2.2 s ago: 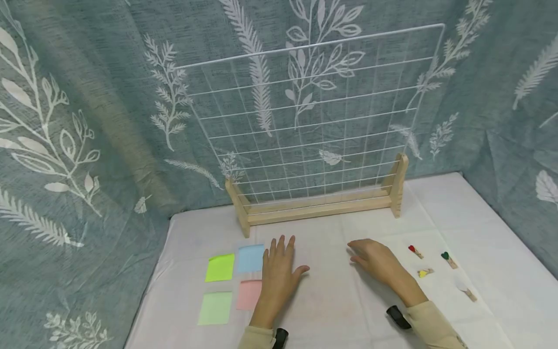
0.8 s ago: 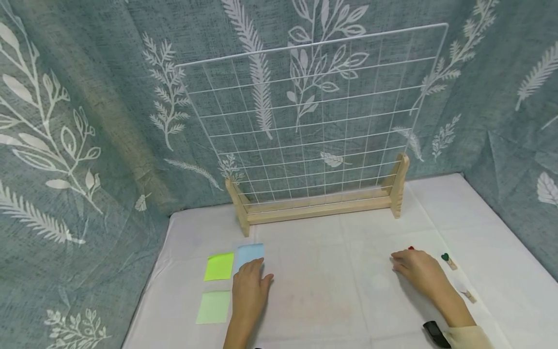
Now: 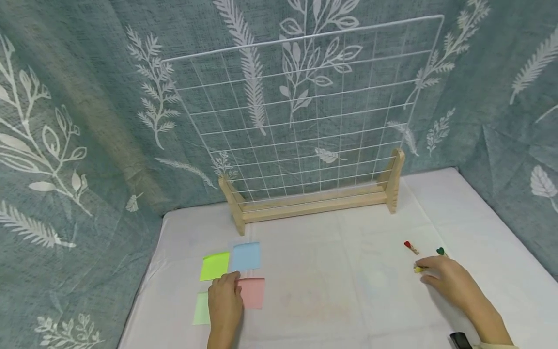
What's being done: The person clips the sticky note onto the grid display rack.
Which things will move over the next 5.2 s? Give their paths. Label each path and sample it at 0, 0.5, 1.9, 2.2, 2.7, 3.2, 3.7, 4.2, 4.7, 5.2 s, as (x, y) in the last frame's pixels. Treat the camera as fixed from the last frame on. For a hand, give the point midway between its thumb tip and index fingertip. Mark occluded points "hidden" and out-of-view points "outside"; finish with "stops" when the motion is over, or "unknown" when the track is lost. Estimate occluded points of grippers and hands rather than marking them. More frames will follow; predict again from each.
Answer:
pink sticky note: (252, 293) (253, 297) (252, 278) (245, 271) (243, 253) (238, 240) (234, 230) (228, 214) (224, 201) (221, 180)
yellow heart clothespin: (419, 269) (410, 271) hidden (362, 236) (350, 225) (335, 208) (332, 196) (320, 179) (312, 166) (297, 149)
left hand: (231, 278) (231, 281) (226, 266) (218, 260) (213, 245) (210, 229) (207, 217) (200, 200) (197, 188) (194, 170)
right hand: (402, 269) (388, 270) (351, 240) (346, 236) (333, 225) (319, 207) (314, 194) (302, 179) (294, 166) (281, 150)

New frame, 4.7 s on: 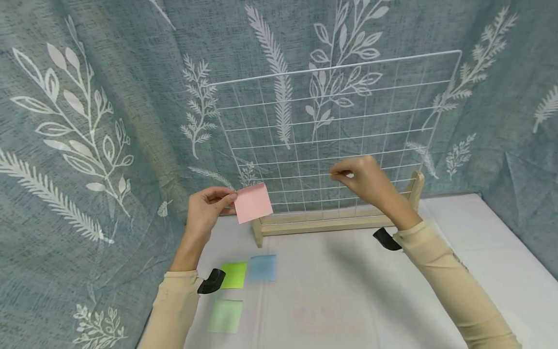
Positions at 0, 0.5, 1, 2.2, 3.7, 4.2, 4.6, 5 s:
pink sticky note: (253, 204) (252, 183) (253, 171) (252, 135) (253, 106) (251, 101) stops
yellow heart clothespin: (334, 176) (321, 160) (314, 147) (284, 105) (246, 69) (243, 72) stops
left hand: (226, 193) (226, 176) (227, 163) (225, 127) (223, 93) (221, 88) stops
right hand: (317, 177) (306, 160) (300, 148) (272, 107) (234, 66) (231, 72) stops

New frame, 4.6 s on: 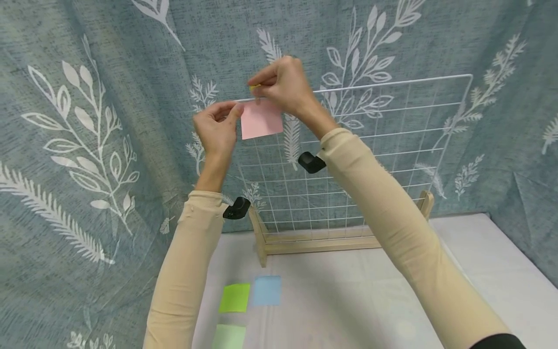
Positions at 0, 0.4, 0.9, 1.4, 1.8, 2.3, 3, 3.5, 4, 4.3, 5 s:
left hand: (232, 106) (231, 104) (231, 105) (224, 109) (225, 117) (222, 136) (229, 161) (235, 182) (240, 197) (242, 206) (240, 242)
right hand: (241, 91) (241, 90) (250, 85) (261, 94) (276, 108) (297, 128) (316, 150) (342, 174) (367, 190) (375, 200) (398, 246)

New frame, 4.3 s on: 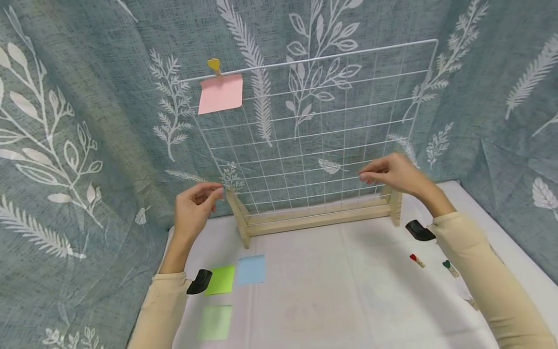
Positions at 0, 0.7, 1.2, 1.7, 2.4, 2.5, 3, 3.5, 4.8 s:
pale green sticky note: (214, 323) (214, 323) (214, 323) (214, 323) (214, 323) (214, 323) (214, 323) (215, 318) (240, 288)
red heart clothespin: (417, 260) (417, 260) (417, 260) (417, 260) (408, 257) (407, 257) (405, 256) (401, 248) (386, 243)
left hand: (215, 188) (217, 224) (221, 252) (215, 266) (198, 286) (197, 290) (198, 301) (197, 304) (215, 278)
right hand: (347, 175) (370, 217) (387, 241) (394, 256) (391, 258) (389, 258) (387, 259) (382, 251) (368, 241)

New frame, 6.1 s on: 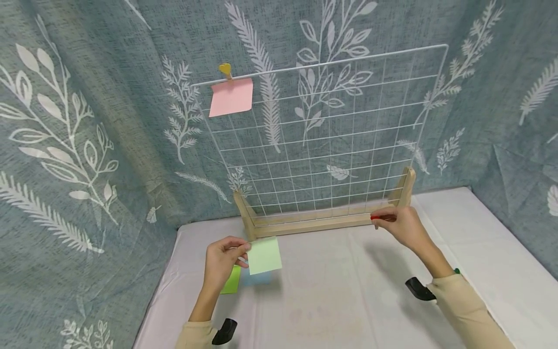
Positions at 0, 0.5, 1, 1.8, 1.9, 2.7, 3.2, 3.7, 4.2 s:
pale green sticky note: (264, 256) (264, 246) (264, 233) (267, 214) (267, 211) (276, 178) (284, 161) (288, 146) (292, 120)
red heart clothespin: (375, 220) (370, 207) (363, 194) (350, 176) (349, 172) (331, 138) (320, 111) (321, 98) (316, 78)
left hand: (239, 243) (238, 232) (237, 220) (240, 201) (239, 198) (248, 165) (254, 148) (257, 131) (258, 108)
right hand: (358, 216) (353, 204) (346, 192) (334, 175) (333, 171) (315, 136) (304, 111) (304, 98) (298, 80)

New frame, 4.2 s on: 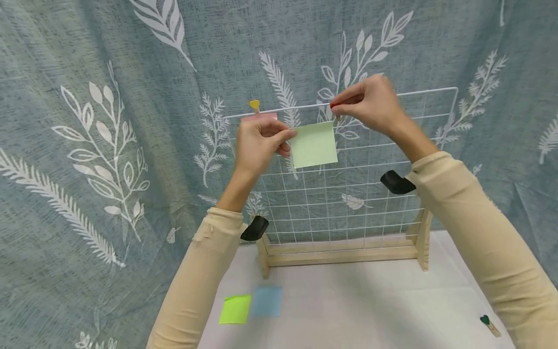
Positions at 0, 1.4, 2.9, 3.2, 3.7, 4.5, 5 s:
pale green sticky note: (313, 144) (311, 127) (308, 124) stops
red heart clothespin: (335, 110) (307, 98) stops
left hand: (283, 133) (282, 120) (280, 112) (284, 117) (286, 121) (283, 153) (275, 185)
right hand: (319, 111) (292, 96) (293, 99) (298, 101) (300, 109) (312, 148) (333, 185)

